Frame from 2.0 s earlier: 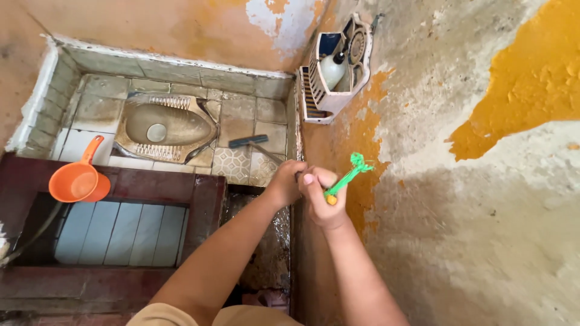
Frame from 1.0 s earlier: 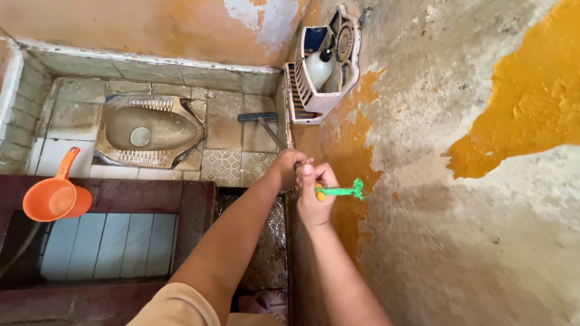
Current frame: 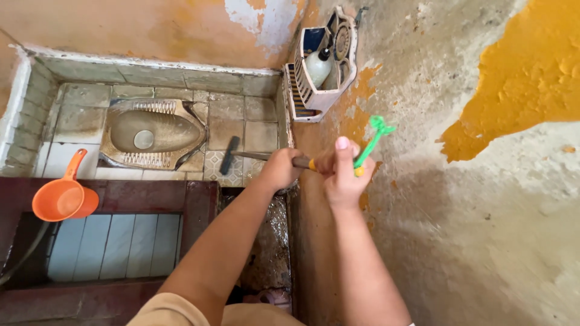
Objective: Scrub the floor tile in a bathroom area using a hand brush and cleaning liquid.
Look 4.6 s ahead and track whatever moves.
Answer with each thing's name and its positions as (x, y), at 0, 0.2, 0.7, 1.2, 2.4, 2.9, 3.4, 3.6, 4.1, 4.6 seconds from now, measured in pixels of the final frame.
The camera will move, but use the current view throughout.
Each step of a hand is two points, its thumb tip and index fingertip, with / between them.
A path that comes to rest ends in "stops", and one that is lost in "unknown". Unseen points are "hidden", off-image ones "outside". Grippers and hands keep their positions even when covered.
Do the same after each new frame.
long-handled floor scrub brush: (297, 161) (290, 166) (319, 182) (321, 185) (322, 200) (294, 193) (330, 196) (300, 191) (330, 191) (309, 190)
left hand: (304, 167)/(302, 165) (297, 161)/(293, 164) (315, 182)/(317, 180) (325, 185)/(328, 179) (323, 199)/(329, 192) (297, 192)/(300, 189) (331, 196)/(333, 193) (299, 191)/(302, 188) (335, 193)/(335, 193) (304, 190)/(308, 187)
right hand: (346, 139)/(339, 161) (335, 153)/(333, 173) (381, 173)/(373, 195) (375, 176)/(376, 198) (381, 200)/(378, 222) (357, 194)/(352, 197) (392, 199)/(392, 219) (363, 194)/(359, 206) (384, 200)/(386, 220) (366, 195)/(365, 213)

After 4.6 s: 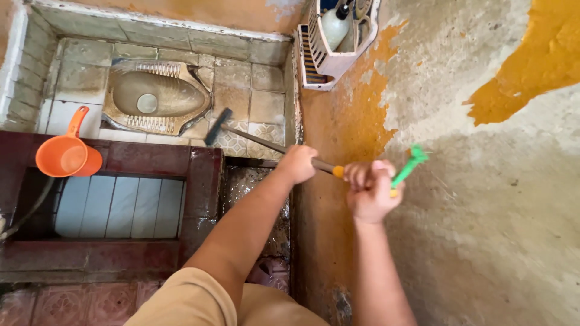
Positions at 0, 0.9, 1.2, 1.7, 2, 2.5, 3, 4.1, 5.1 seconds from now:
long-handled floor scrub brush: (316, 164) (336, 165) (341, 163) (344, 163) (335, 162) (343, 163) (303, 162) (346, 161) (315, 162)
left hand: (310, 165)/(314, 163) (331, 170)/(335, 168) (339, 168)/(342, 167) (344, 172)/(343, 169) (332, 167)/(336, 166) (343, 168)/(344, 169) (302, 167)/(301, 166) (345, 167)/(347, 165) (311, 165)/(312, 164)
right hand: (378, 167)/(375, 186) (403, 167)/(397, 188) (411, 163)/(406, 185) (416, 162)/(413, 184) (409, 158)/(405, 176) (416, 163)/(412, 185) (369, 156)/(364, 175) (423, 156)/(416, 178) (380, 163)/(374, 169)

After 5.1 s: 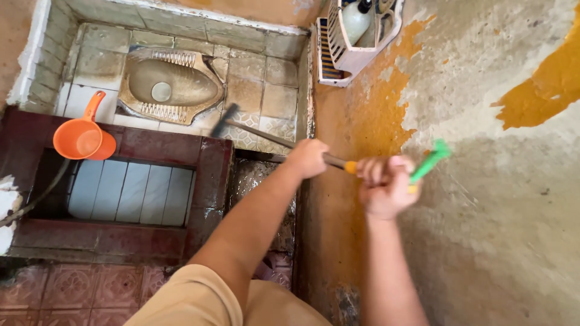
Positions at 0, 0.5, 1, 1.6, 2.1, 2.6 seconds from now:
long-handled floor scrub brush: (328, 158) (365, 177) (314, 165) (356, 198) (359, 217) (350, 204)
left hand: (322, 161)/(324, 160) (361, 180)/(365, 179) (310, 167)/(312, 166) (354, 198)/(354, 196) (354, 213)/(352, 212) (350, 209)/(339, 204)
right hand: (398, 162)/(392, 168) (448, 191)/(443, 211) (378, 170)/(374, 190) (427, 225)/(421, 244) (442, 249)/(430, 268) (422, 219)/(414, 242)

